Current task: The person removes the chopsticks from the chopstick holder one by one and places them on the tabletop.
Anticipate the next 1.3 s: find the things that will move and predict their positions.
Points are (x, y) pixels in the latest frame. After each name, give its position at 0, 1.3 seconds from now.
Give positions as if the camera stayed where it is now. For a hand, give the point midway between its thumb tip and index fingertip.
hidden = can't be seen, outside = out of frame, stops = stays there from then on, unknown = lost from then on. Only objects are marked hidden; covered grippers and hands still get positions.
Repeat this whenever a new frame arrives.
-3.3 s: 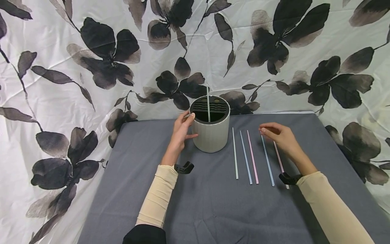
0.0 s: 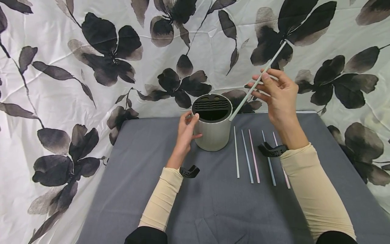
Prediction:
pale green chopstick: (258, 81) (262, 145)
right hand: (266, 73) (265, 132)

